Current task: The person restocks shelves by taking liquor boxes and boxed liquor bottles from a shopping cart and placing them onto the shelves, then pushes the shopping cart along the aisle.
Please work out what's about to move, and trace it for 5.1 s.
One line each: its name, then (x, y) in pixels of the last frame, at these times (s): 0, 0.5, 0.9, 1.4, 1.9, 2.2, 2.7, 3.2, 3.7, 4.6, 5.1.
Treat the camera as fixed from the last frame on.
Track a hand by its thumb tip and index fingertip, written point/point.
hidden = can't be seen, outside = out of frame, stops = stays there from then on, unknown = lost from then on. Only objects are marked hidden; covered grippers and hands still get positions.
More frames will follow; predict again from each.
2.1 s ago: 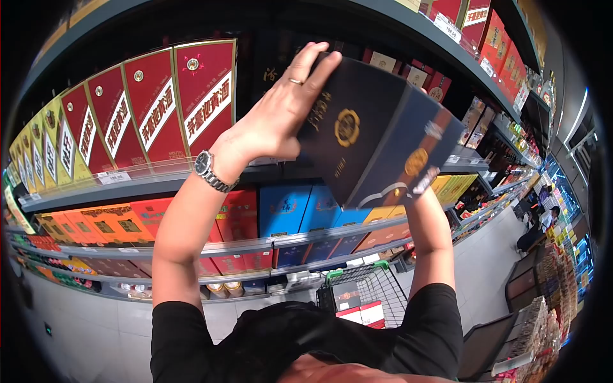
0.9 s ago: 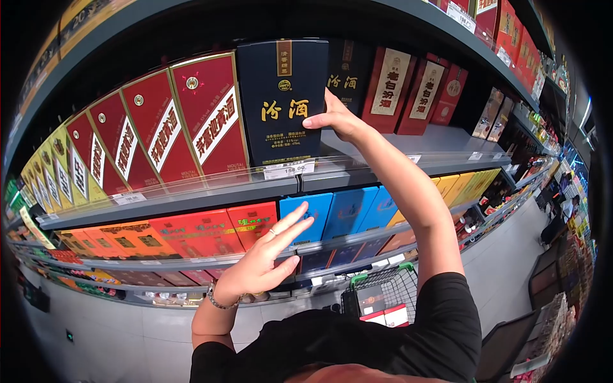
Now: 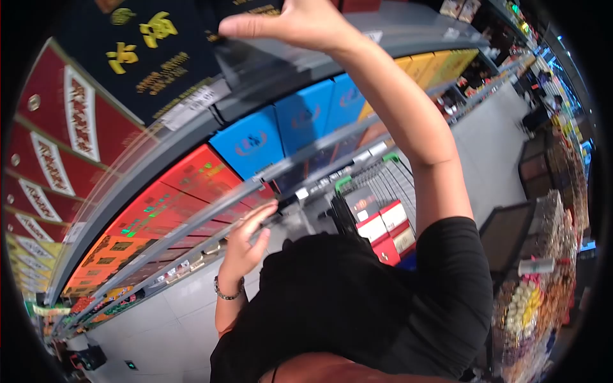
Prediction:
navy Fenjiu liquor box: (362, 204) (362, 204) (362, 204) (361, 194) (367, 189) (385, 190) (398, 220) (360, 202) (352, 209) (359, 211) (364, 205)
left hand: (267, 231)/(273, 209) (266, 253)/(265, 237) (287, 245)/(286, 228) (291, 249)/(291, 233) (290, 243)/(291, 226) (307, 222)/(310, 214) (351, 185)/(374, 190) (298, 187)/(327, 184) (295, 199)/(316, 183) (326, 212)/(348, 210) (331, 223)/(333, 198)
right hand: (231, 25)/outside (395, 165)/(401, 158) (347, 205)/(369, 189) (359, 206)/(376, 176) (367, 203)/(382, 167) (396, 215)/(387, 167) (455, 257)/(440, 190) (427, 178)/(410, 158) (412, 178)/(388, 168) (376, 182)/(337, 185) (396, 189)/(374, 184)

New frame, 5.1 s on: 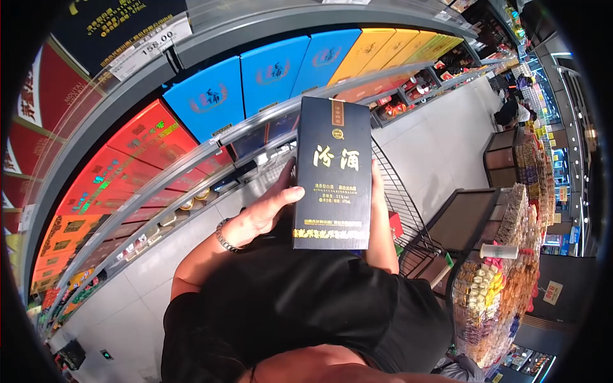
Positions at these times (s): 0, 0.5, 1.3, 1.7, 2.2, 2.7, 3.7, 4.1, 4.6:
navy Fenjiu liquor box: (333, 172) (376, 156) outside hidden outside outside outside outside outside
left hand: (299, 191)/(298, 163) (348, 218)/(321, 119) unknown
right hand: (368, 158)/(344, 151) (405, 202)/(401, 142) outside outside unknown

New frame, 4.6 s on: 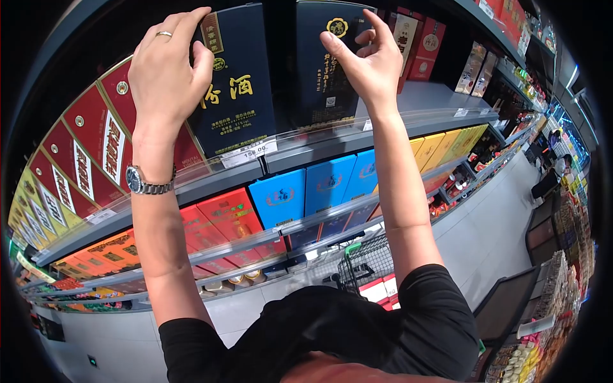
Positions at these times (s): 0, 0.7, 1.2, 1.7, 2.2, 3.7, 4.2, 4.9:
navy Fenjiu liquor box: (330, 65) (322, 64) (307, 66) (309, 63) (319, 61) (314, 67) (301, 75) (301, 75)
wire shopping cart with green trim: (372, 273) (372, 273) (372, 273) (372, 273) (372, 273) hidden hidden (405, 309)
left hand: (195, 40)/(211, 9) (197, 41)/(209, 12) (197, 42)/(208, 9) (196, 45)/(208, 10) (196, 44)/(210, 10) (198, 49)/(201, 12) (202, 56)/(200, 11) (345, 233)/(368, 217)
right hand: (324, 41)/(370, 12) outside (345, 2)/(331, 1) (333, 38)/(354, 4) (301, 33)/(376, 5) (332, 77)/(319, 59) (374, 151)/(406, 117) (369, 319)/(385, 312)

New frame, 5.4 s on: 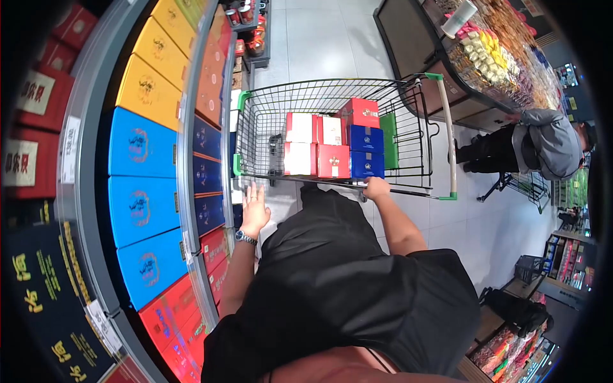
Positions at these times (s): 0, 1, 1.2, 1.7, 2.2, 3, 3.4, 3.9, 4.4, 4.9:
wire shopping cart with green trim: (340, 136) (335, 103) (331, 93) (318, 71) (314, 65) (313, 41) stops
red and cream Laobai Fenjiu box: (301, 128) (301, 128) (301, 128) (301, 128) (301, 128) (301, 128) (294, 93) (283, 76) (274, 37) (285, 107)
left hand: (267, 209)/(261, 185) (269, 155)/(265, 131) (271, 146)/(266, 122) (268, 174)/(266, 168) (260, 201)/(252, 199) (284, 174)/(279, 176) (296, 173)/(291, 177) (282, 171)/(276, 174) (244, 110)/(243, 107) (237, 96)/(255, 84)
right hand: (366, 191)/(367, 185) (367, 146)/(365, 144) (366, 133)/(365, 129) (314, 111)/(326, 109) (317, 91)/(328, 95) (287, 73)/(281, 54) (292, 62)/(273, 45) (276, 51)/(255, 35) outside (233, 23)/(209, 41)

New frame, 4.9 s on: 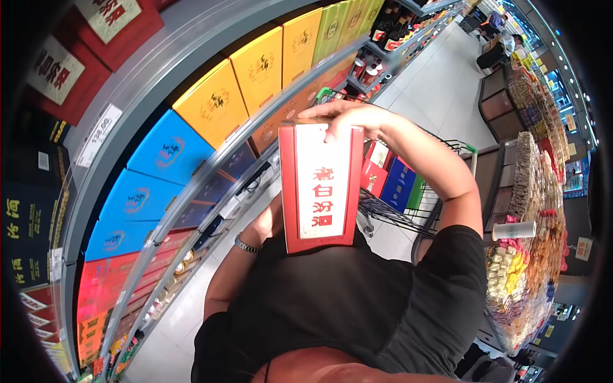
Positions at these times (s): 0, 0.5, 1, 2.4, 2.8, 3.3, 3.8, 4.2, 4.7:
red and cream Laobai Fenjiu box: (321, 187) (279, 198) (300, 198) (278, 240) hidden hidden (25, 115) (29, 116) (31, 135)
left hand: (280, 189)/(304, 188) (263, 206)/(285, 203) (311, 225)/(298, 177) (270, 251)/(227, 201) unknown
right hand: (330, 142)/(301, 120) (300, 119)/(282, 111) (318, 140)/(289, 144) (324, 193)/(308, 149) (216, 31)/outside unknown

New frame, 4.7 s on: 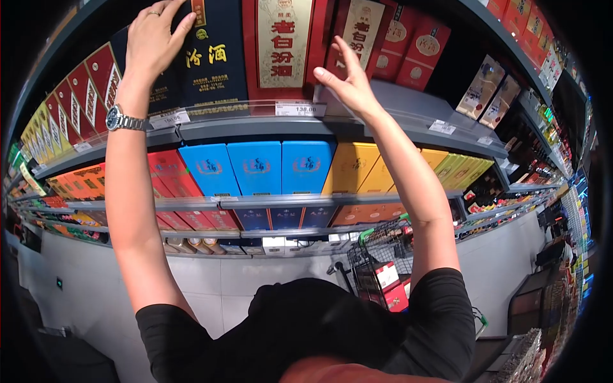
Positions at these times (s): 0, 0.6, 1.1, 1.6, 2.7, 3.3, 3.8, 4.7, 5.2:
red and cream Laobai Fenjiu box: hidden (397, 269) (389, 275) (388, 275) (423, 236) (412, 243) (375, 226) (377, 242) (377, 246)
left hand: (188, 17)/outside (257, 213)/(261, 197) (326, 274)/(333, 261) (315, 298)/(313, 284) (340, 264)/(341, 259) (365, 238)/(377, 246) (332, 241)/(349, 239) (363, 252)/(361, 225) (359, 267)/(351, 223)
right hand: (315, 74)/(338, 40) (434, 238)/(442, 235) (388, 289)/(395, 283) (378, 284)/(398, 265) (429, 263)/(435, 223) (460, 207)/(451, 183) (415, 211)/(394, 193) (415, 223)/(400, 208) (390, 230)/(408, 200)

